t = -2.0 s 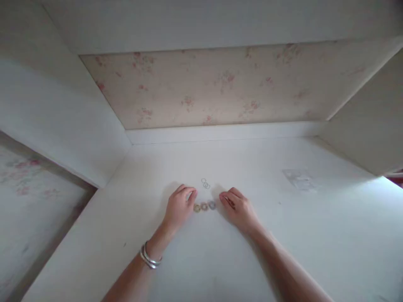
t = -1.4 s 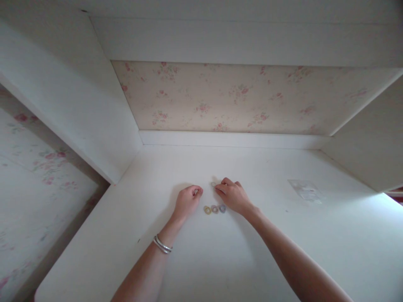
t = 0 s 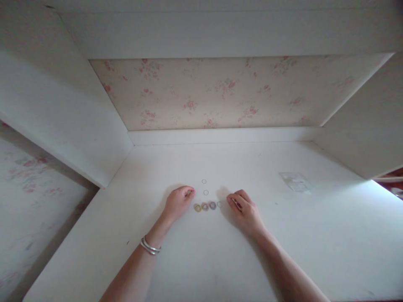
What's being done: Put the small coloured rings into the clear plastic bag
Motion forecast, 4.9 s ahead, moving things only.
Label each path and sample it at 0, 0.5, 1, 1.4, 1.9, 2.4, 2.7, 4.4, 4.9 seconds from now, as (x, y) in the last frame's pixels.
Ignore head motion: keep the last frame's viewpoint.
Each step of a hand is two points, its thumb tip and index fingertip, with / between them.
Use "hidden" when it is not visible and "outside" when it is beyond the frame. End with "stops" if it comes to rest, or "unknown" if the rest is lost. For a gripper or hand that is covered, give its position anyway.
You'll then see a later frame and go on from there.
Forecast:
thin green ring: (206, 192) (207, 193) (218, 198) (222, 203) stops
left hand: (194, 192)/(195, 193) (207, 196)/(208, 199) (215, 198)/(217, 201) (222, 204)/(222, 209) (189, 190)/(189, 191) stops
right hand: (230, 199)/(226, 201) (235, 193)/(231, 194) (235, 193)/(230, 195) (235, 193)/(230, 194) (231, 195)/(227, 197) (206, 183)/(204, 184) (210, 182)/(210, 188) unknown

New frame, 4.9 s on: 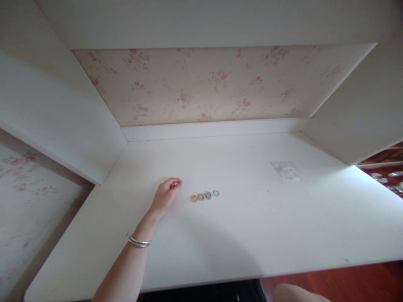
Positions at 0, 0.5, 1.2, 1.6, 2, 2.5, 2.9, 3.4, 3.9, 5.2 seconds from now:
clear plastic compartment box: (285, 171) (285, 171) (282, 169) (243, 159) (180, 173) (182, 177) (183, 177) (186, 178) (191, 177) (195, 179)
clear plastic lid: (285, 169) (285, 169) (282, 167) (243, 157) (180, 171) (183, 176) (184, 175) (219, 166) (233, 169) (233, 172)
left hand: (182, 183)/(182, 183) (182, 183)/(182, 183) (182, 183)/(183, 184) (184, 185)/(184, 183) (191, 187)/(176, 168) (191, 187)/(181, 169) (193, 187)/(184, 169) (193, 185)/(184, 168) (194, 186)/(185, 169) (194, 188)/(191, 172)

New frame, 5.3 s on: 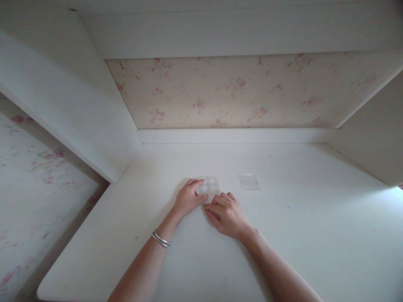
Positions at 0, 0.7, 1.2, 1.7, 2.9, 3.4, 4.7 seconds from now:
thin yellow ring: (205, 207) (205, 207) (205, 207) (204, 206) (220, 187) (211, 181) hidden
thin yellow ring: hidden hidden hidden hidden (207, 207) (206, 208) (209, 182)
left hand: (207, 195)/(204, 180) (204, 193)/(205, 185) (204, 191)/(209, 184) (203, 191)/(209, 184) (206, 209)/(209, 210) (204, 209)/(206, 210) (207, 179)/(208, 180)
right hand: (209, 211)/(206, 211) (208, 210)/(206, 211) (209, 209)/(207, 211) (209, 208)/(205, 210) (224, 188)/(220, 188) (214, 180)/(210, 180) (208, 215)/(205, 215)

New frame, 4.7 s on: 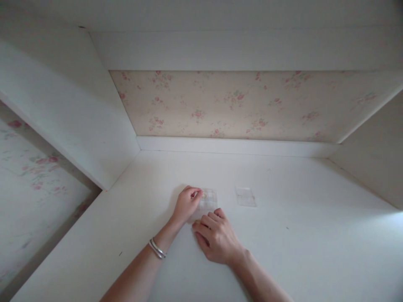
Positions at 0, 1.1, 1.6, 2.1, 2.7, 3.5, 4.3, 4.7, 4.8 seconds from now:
thin yellow ring: hidden (195, 223) (195, 223) (214, 196) (209, 191) hidden hidden hidden hidden
thin yellow ring: hidden hidden hidden (198, 223) (195, 216) (204, 195) hidden hidden hidden
left hand: (201, 192)/(203, 193) (191, 214)/(198, 213) (193, 215)/(198, 215) (196, 226)/(200, 226) (195, 216)/(196, 220) (202, 191)/(203, 192) (189, 206)/(191, 206) stops
right hand: (198, 232)/(196, 232) (200, 226)/(198, 230) (201, 223)/(197, 224) (217, 197)/(215, 195) (213, 192)/(211, 191) (199, 229)/(199, 233) (198, 227)/(199, 232) (197, 226)/(195, 230) (200, 217)/(197, 221)

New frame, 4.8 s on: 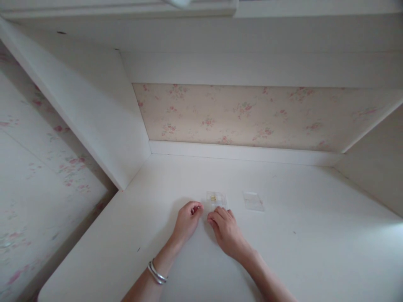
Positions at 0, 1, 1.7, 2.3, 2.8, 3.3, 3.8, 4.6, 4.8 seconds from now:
thin yellow ring: (208, 219) (224, 198) hidden hidden hidden hidden hidden hidden hidden
thin pink ring: (217, 224) (217, 224) (217, 224) (218, 225) (217, 223) (212, 213) (214, 207) hidden hidden
thin pink ring: hidden hidden hidden hidden hidden hidden (214, 224) (220, 206) (217, 208)
left hand: (202, 206)/(204, 207) (207, 213)/(210, 214) (217, 228)/(221, 227) (216, 228)/(219, 225) (214, 223)/(217, 225) (212, 215)/(214, 217) (214, 207)/(217, 206) (217, 228)/(218, 226) (216, 226)/(218, 228)
right hand: (213, 218)/(209, 222) (226, 197)/(224, 199) (230, 204)/(227, 206) (227, 207)/(225, 209) (225, 209)/(223, 211) (221, 223)/(217, 224) (219, 226)/(216, 229) (224, 210)/(220, 208) (223, 211)/(218, 209)

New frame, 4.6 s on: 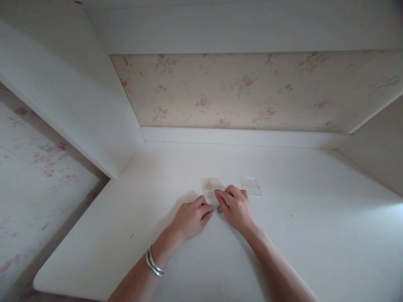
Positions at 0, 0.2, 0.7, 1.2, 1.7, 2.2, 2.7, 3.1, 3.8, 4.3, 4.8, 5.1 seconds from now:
thin pink ring: hidden hidden hidden (209, 208) (210, 203) (215, 192) (216, 192) hidden hidden hidden hidden hidden
thin pink ring: hidden hidden (211, 209) (211, 209) (211, 209) (211, 209) (211, 209) (213, 209) (208, 197) (209, 193) hidden hidden
left hand: (211, 214)/(213, 212) (211, 212)/(213, 213) (207, 200)/(211, 199) (207, 196)/(211, 193) (204, 199)/(209, 195) (200, 202)/(212, 195) (204, 201)/(212, 196) (211, 213)/(214, 212) (207, 197)/(209, 198) (206, 194)/(210, 193) (203, 198)/(211, 196) (203, 198)/(211, 197)
right hand: (219, 196)/(214, 194) (217, 197)/(213, 195) (217, 205)/(214, 208) (214, 211)/(208, 213) (215, 206)/(211, 208) (219, 195)/(215, 193) (220, 195)/(216, 192) (223, 193)/(219, 192) (214, 207)/(213, 209) (214, 211)/(213, 216) (212, 207)/(211, 211) (213, 208)/(211, 211)

